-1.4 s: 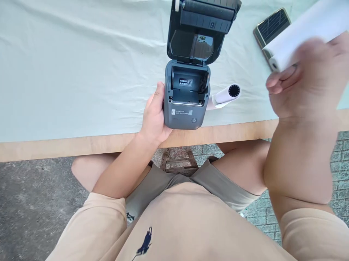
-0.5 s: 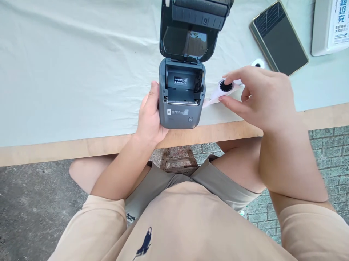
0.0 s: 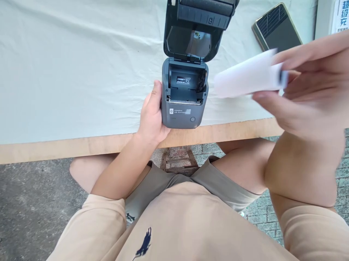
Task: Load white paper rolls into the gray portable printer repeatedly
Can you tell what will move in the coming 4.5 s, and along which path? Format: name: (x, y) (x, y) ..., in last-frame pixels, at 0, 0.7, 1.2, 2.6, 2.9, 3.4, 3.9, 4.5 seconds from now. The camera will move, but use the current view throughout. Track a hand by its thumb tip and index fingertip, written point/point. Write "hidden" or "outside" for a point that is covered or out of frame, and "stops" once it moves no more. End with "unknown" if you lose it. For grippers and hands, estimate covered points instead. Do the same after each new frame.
white paper roll with wide black core: (252, 76) (195, 91) (192, 85) (187, 93) (184, 115) (184, 117) (183, 116) (185, 91)
left hand: (155, 75)/(180, 84) (158, 77)/(180, 83) (155, 77)/(178, 80) (181, 102)/(181, 88) (180, 103)/(180, 89) (167, 84)/(181, 85) (157, 79)/(177, 86) (156, 76)/(176, 84)
right hand: (247, 96)/(259, 75) (192, 96)/(183, 80) (189, 91)/(189, 82) (225, 42)/(229, 6) (194, 84)/(198, 62) (188, 94)/(190, 68) (191, 107)/(189, 56) (219, 63)/(216, 81)

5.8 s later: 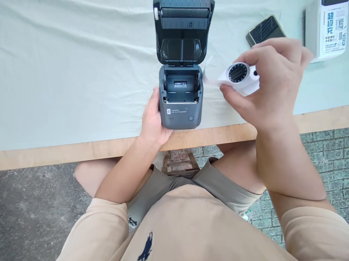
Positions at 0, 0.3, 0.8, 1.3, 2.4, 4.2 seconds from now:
white paper roll with narrow core: (254, 75) (252, 77) (248, 79) (236, 64) (186, 85) (187, 98)
white paper roll with wide black core: (238, 76) (224, 85) (225, 81) stops
left hand: (156, 81)/(175, 86) (156, 82)/(175, 85) (157, 82)/(178, 84) (155, 83)/(177, 86) (160, 83)/(177, 91) (187, 107)/(179, 92)
right hand: (217, 86)/(228, 69) (215, 93)/(223, 73) (241, 87)/(241, 69) (220, 71)/(217, 50) (212, 77)/(180, 62) unknown

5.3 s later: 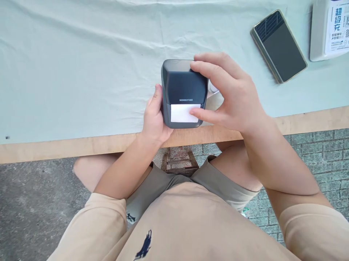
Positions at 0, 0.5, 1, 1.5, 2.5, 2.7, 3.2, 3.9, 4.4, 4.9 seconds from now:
white paper roll with narrow core: (184, 113) (187, 90) (187, 93) (291, 24) (258, 60) stops
white paper roll with wide black core: (213, 88) (213, 88) (213, 88) (213, 88) (276, 85) (207, 114) (192, 89) (188, 90) (201, 84) (194, 86)
left hand: (154, 79)/(179, 83) (161, 82)/(178, 80) (162, 80)/(179, 84) (159, 78)/(181, 83) (159, 79)/(180, 83) (159, 77)/(181, 83) (159, 80)/(179, 86) (159, 79)/(177, 83) (158, 79)/(179, 82) (165, 79)/(179, 89)
right hand: (189, 109)/(187, 71) (240, 33)/(245, 59) (199, 88)/(191, 88) (280, 45)/(285, 25) (278, 92)/(283, 90) (205, 120)/(215, 108) (188, 93)/(181, 78) (195, 86)/(196, 85) (203, 91)/(194, 78) (203, 85)/(198, 88)

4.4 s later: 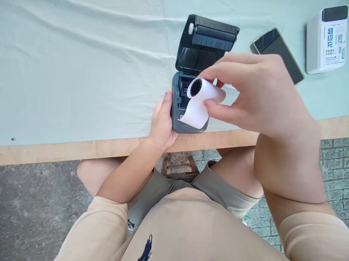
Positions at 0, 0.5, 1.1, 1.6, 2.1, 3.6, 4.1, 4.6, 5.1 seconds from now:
white paper roll with narrow core: (260, 74) (260, 74) (260, 74) (260, 74) (260, 74) (260, 74) (260, 74) (260, 74) (250, 78)
white paper roll with wide black core: (205, 93) (198, 94) (189, 94) (195, 100) (192, 104) (192, 97) (198, 99) (229, 98) (225, 104)
left hand: (165, 87)/(184, 90) (171, 87)/(184, 96) (161, 83)/(184, 91) (191, 114)/(187, 97) (195, 112)/(187, 97) (166, 88)/(182, 90) (171, 89)/(186, 93) (162, 83)/(185, 84) (163, 83)/(183, 85)
right hand: (207, 99)/(199, 87) (207, 93)/(202, 96) (194, 114)/(191, 113) (228, 59)/(221, 43) (207, 81)/(205, 72) (211, 79)/(210, 65) (206, 94)/(198, 98) (225, 109)/(223, 99) (240, 88)/(250, 75)

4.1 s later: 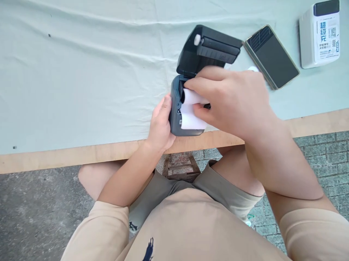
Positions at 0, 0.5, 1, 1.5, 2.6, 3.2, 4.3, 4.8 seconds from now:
gray portable printer: (188, 102) (182, 95) (183, 96) (186, 98) (190, 101) (189, 104) (188, 99) (188, 100)
white paper roll with narrow core: (252, 70) (252, 70) (244, 77) (198, 122) (191, 102) (189, 122) (189, 101) (190, 102)
white paper roll with wide black core: (194, 100) (225, 97) (222, 103) stops
left hand: (167, 91)/(181, 95) (157, 85)/(180, 86) (158, 86)/(178, 87) (160, 87)/(182, 91) (186, 106)/(185, 96) (181, 100)/(183, 95) (163, 90)/(180, 89) (167, 91)/(179, 93)
right hand: (201, 94)/(194, 98) (222, 108)/(220, 98) (236, 87)/(245, 73) (199, 120)/(188, 105) (215, 59)/(210, 36) (192, 100)/(190, 85) (233, 53)/(233, 57) (197, 98)/(196, 100)

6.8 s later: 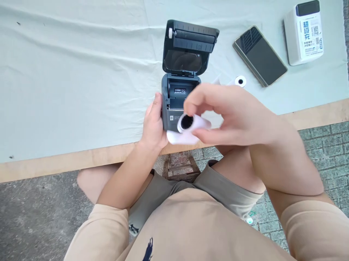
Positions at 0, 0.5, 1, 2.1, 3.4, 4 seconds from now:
white paper roll with wide black core: (192, 125) (181, 102) (177, 100) (181, 123) (187, 107) (231, 101)
left hand: (155, 88)/(176, 95) (155, 91)/(172, 96) (157, 91)/(175, 94) (163, 95)/(178, 95) (163, 93)/(175, 99) (154, 91)/(173, 91)
right hand: (203, 126)/(201, 118) (186, 99)/(176, 97) (183, 115)/(183, 118) (190, 98)/(187, 91) (194, 100)/(193, 102) (216, 113)/(221, 98)

